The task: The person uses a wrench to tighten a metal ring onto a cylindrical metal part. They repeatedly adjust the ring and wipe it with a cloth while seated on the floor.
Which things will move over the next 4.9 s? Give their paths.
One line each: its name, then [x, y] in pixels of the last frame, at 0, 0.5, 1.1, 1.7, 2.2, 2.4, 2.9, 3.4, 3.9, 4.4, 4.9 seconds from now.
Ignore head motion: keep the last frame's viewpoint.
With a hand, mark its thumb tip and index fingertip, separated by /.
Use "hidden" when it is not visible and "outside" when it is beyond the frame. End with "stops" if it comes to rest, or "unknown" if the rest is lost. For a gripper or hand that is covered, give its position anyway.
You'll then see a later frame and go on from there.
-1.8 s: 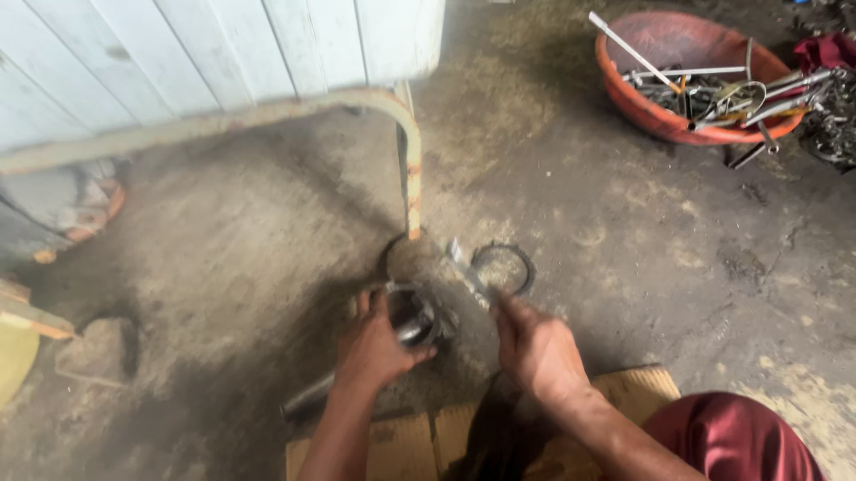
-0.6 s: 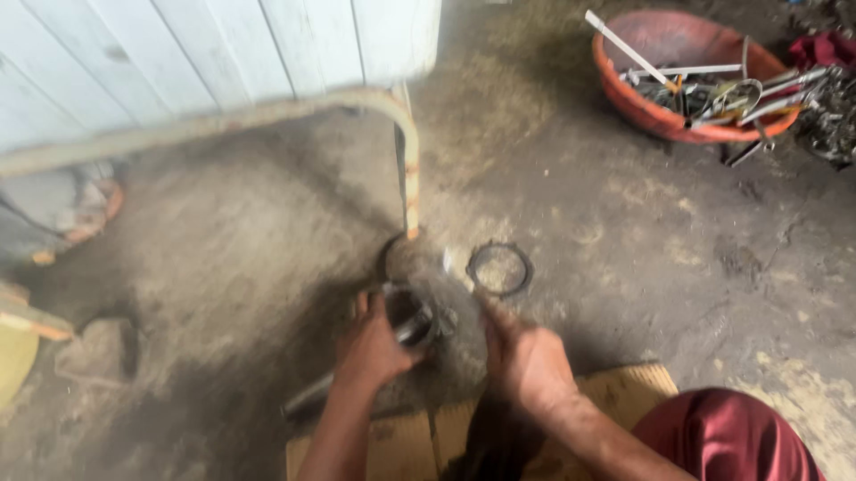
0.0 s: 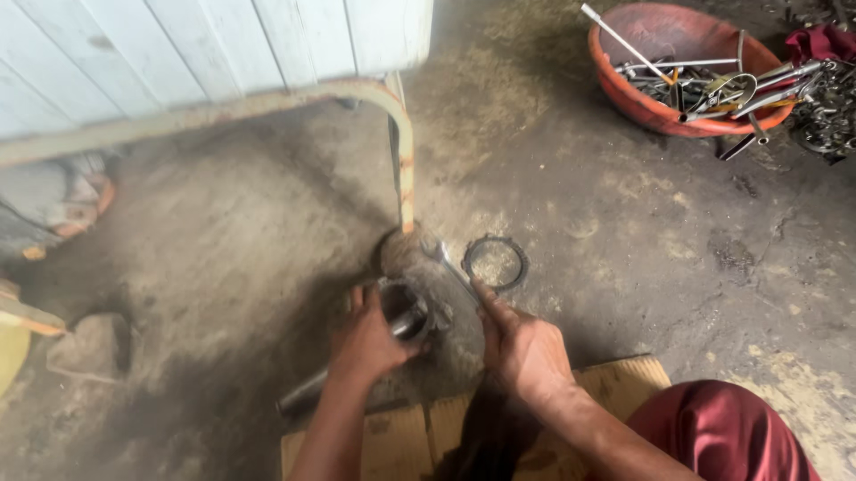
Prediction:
silver open-end wrench: [471, 285] [469, 293] [467, 322] [471, 317] [480, 321] [469, 353] [527, 293] [483, 302] [469, 321] [471, 290] [470, 300]
toothed metal clutch ring: [400, 311] [398, 313] [398, 315] [396, 324] [418, 322] [436, 319] [441, 347] [389, 307] [391, 301] [395, 300] [399, 306]
left hand: [425, 354]/[369, 287] [424, 355]/[370, 285] [427, 355]/[371, 283] [436, 356]/[374, 273] [411, 370]/[402, 282] [406, 363]/[387, 281] [418, 334]/[405, 313] [362, 301]/[357, 297] [414, 334]/[357, 279] [422, 340]/[361, 279] [419, 341]/[364, 275]
right hand: [478, 328]/[472, 297] [482, 335]/[470, 302] [489, 330]/[481, 302] [491, 327]/[483, 300] [502, 340]/[493, 325] [489, 361]/[481, 354] [537, 305]/[540, 305] [508, 320]/[506, 309] [490, 338]/[493, 334] [487, 322]/[489, 305] [481, 326]/[483, 309]

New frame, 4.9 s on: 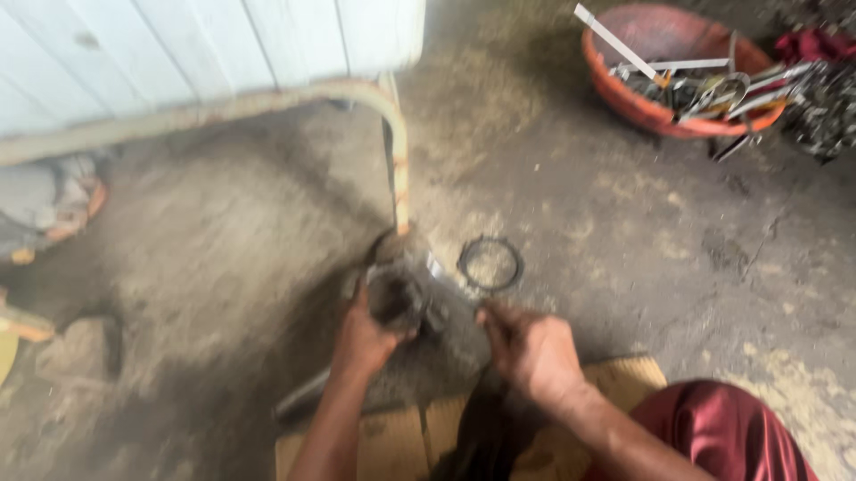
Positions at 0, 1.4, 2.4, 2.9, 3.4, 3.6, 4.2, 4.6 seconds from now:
silver open-end wrench: [463, 293] [456, 284] [458, 319] [449, 317] [454, 280] [461, 305] [454, 310] [464, 283]
right hand: [473, 319]/[476, 302] [473, 331]/[471, 312] [472, 333]/[469, 301] [484, 343]/[476, 310] [478, 318]/[474, 277] [481, 325]/[474, 289] [478, 334]/[470, 292] [477, 336]/[469, 287]

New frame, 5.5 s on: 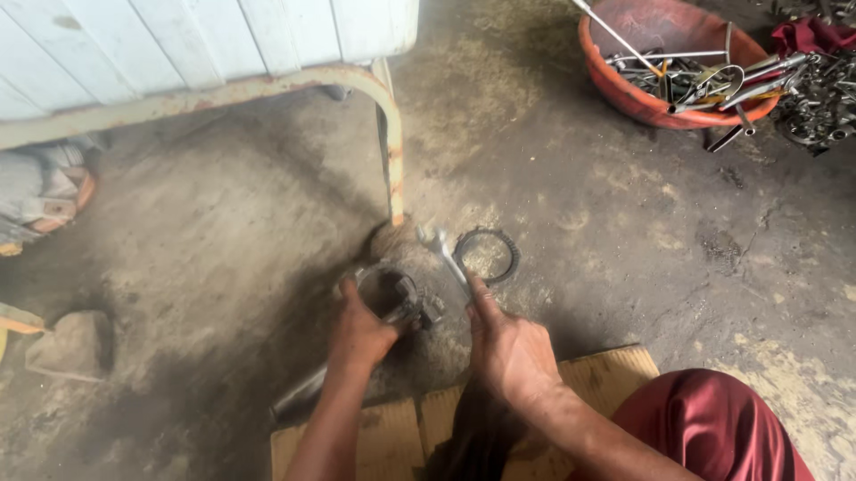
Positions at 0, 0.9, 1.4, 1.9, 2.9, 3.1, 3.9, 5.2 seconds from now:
silver open-end wrench: [459, 271] [496, 280] [443, 293] [471, 298] [456, 293] [454, 264] [450, 308] [465, 307]
left hand: [412, 329]/[344, 281] [409, 341]/[359, 277] [414, 348]/[362, 271] [418, 332]/[354, 271] [414, 334]/[351, 270] [414, 335]/[351, 273] [427, 323]/[358, 267] [412, 333]/[365, 271]
right hand: [475, 339]/[473, 295] [493, 296]/[506, 283] [454, 326]/[453, 297] [493, 322]/[489, 308] [475, 310]/[472, 293] [470, 293]/[466, 270] [477, 324]/[469, 304] [479, 320]/[477, 297]

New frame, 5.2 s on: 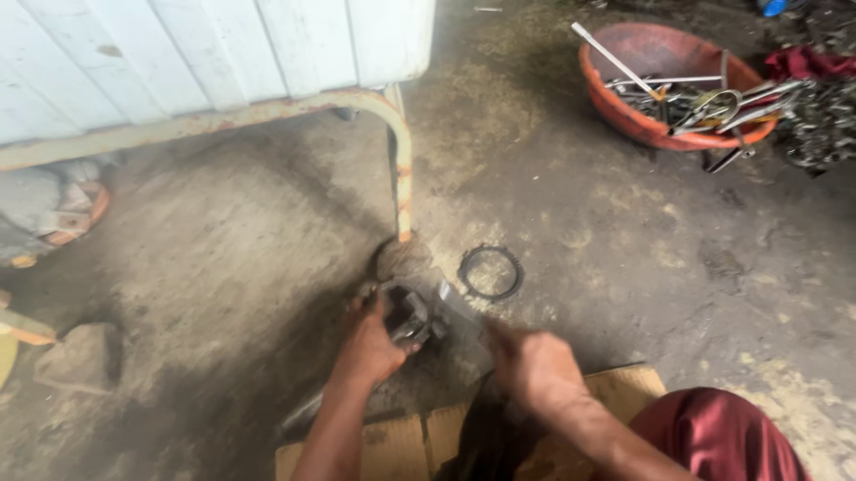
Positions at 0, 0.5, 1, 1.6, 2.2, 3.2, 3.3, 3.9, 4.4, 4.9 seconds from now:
silver open-end wrench: [471, 315] [459, 324] [468, 296] [465, 320] [466, 340] hidden hidden hidden outside outside
toothed metal clutch ring: [397, 314] [392, 308] [395, 303] [397, 307] [392, 323] [586, 318] [620, 311] [594, 294] [565, 321] [592, 380]
dark grey cloth: [499, 430] [499, 430] [499, 430] [499, 430] [499, 430] [546, 300] [578, 284] [600, 300] [475, 309] [631, 353]
left hand: [418, 341]/[372, 278] [416, 342]/[369, 279] [413, 340]/[370, 279] [417, 342]/[374, 280] [417, 347]/[377, 285] [498, 312]/[485, 285] [522, 309]/[504, 280] [487, 304]/[469, 284] [449, 321]/[481, 268] [416, 276]/[544, 226]
right hand: [485, 329]/[483, 305] [493, 334]/[484, 300] [497, 327]/[494, 291] [487, 336]/[476, 301] [489, 345]/[492, 330] [555, 275]/[566, 270] [580, 247]/[589, 250] [608, 273]/[616, 254] [533, 388]/[499, 329] [620, 345]/[598, 299]

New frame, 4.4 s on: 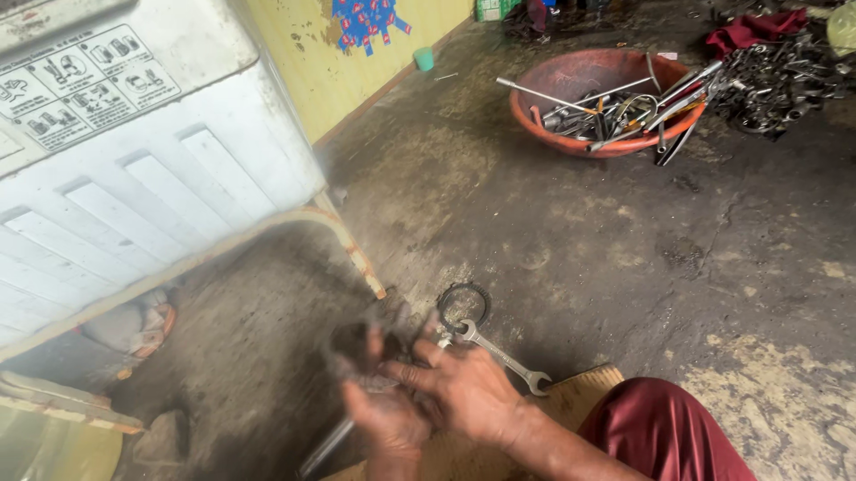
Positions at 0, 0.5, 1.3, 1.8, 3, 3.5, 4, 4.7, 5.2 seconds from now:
silver open-end wrench: [503, 355] [503, 355] [503, 355] [503, 355] [503, 355] [503, 355] [503, 355] [464, 389] [416, 375]
toothed metal clutch ring: [395, 354] [369, 404] [421, 364] [405, 357] hidden outside stops
dark toothed metal clutch ring: [463, 307] [463, 307] [463, 307] [463, 307] [463, 307] [473, 312] [406, 344] [354, 358] [353, 369]
dark grey cloth: [374, 347] [470, 368] [397, 361] [397, 329] [473, 457] stops
left hand: [332, 364]/[379, 313] [297, 335]/[370, 285] [362, 325]/[424, 300] [354, 324]/[381, 302] [243, 478]/[220, 436] [452, 464]/[447, 422] [364, 355]/[386, 356] [333, 379]/[323, 373] [381, 389]/[340, 365]
right hand: [427, 407]/[390, 362] [457, 365]/[425, 332] [409, 375]/[394, 347] [432, 372]/[388, 305] [462, 426]/[448, 390] [460, 345]/[461, 315] [422, 312]/[410, 293] [503, 419]/[503, 400] [452, 384]/[453, 362]

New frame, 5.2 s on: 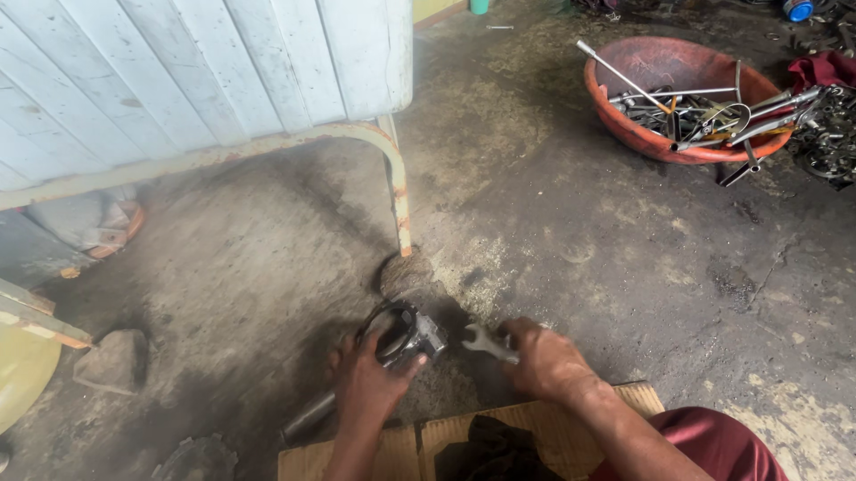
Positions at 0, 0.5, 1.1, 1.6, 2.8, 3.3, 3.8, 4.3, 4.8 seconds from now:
silver open-end wrench: [506, 353] hidden hidden hidden [541, 384] [541, 384] [541, 384] [541, 384] hidden
dark toothed metal clutch ring: [387, 335] [389, 339] [479, 350] [478, 350] [452, 364] [488, 385] [479, 397] [455, 366] [447, 349]
dark grey cloth: [495, 452] [473, 347] [475, 307] [494, 279] [543, 289] [553, 286] [469, 307] [432, 353] [434, 323]
left hand: [422, 361]/[375, 328] [406, 346]/[394, 335] [443, 317]/[447, 308] [440, 320]/[448, 313] [418, 317]/[431, 317] [461, 331]/[463, 353] [454, 331]/[460, 347] [415, 313]/[421, 318] [442, 321]/[434, 294]
right hand: [508, 367]/[505, 344] [485, 328]/[479, 320] [495, 311]/[481, 297] [518, 310]/[506, 299] [530, 280]/[514, 274] [545, 273]/[545, 284] [492, 293]/[498, 289] [476, 316]/[455, 325] [469, 321]/[455, 333]

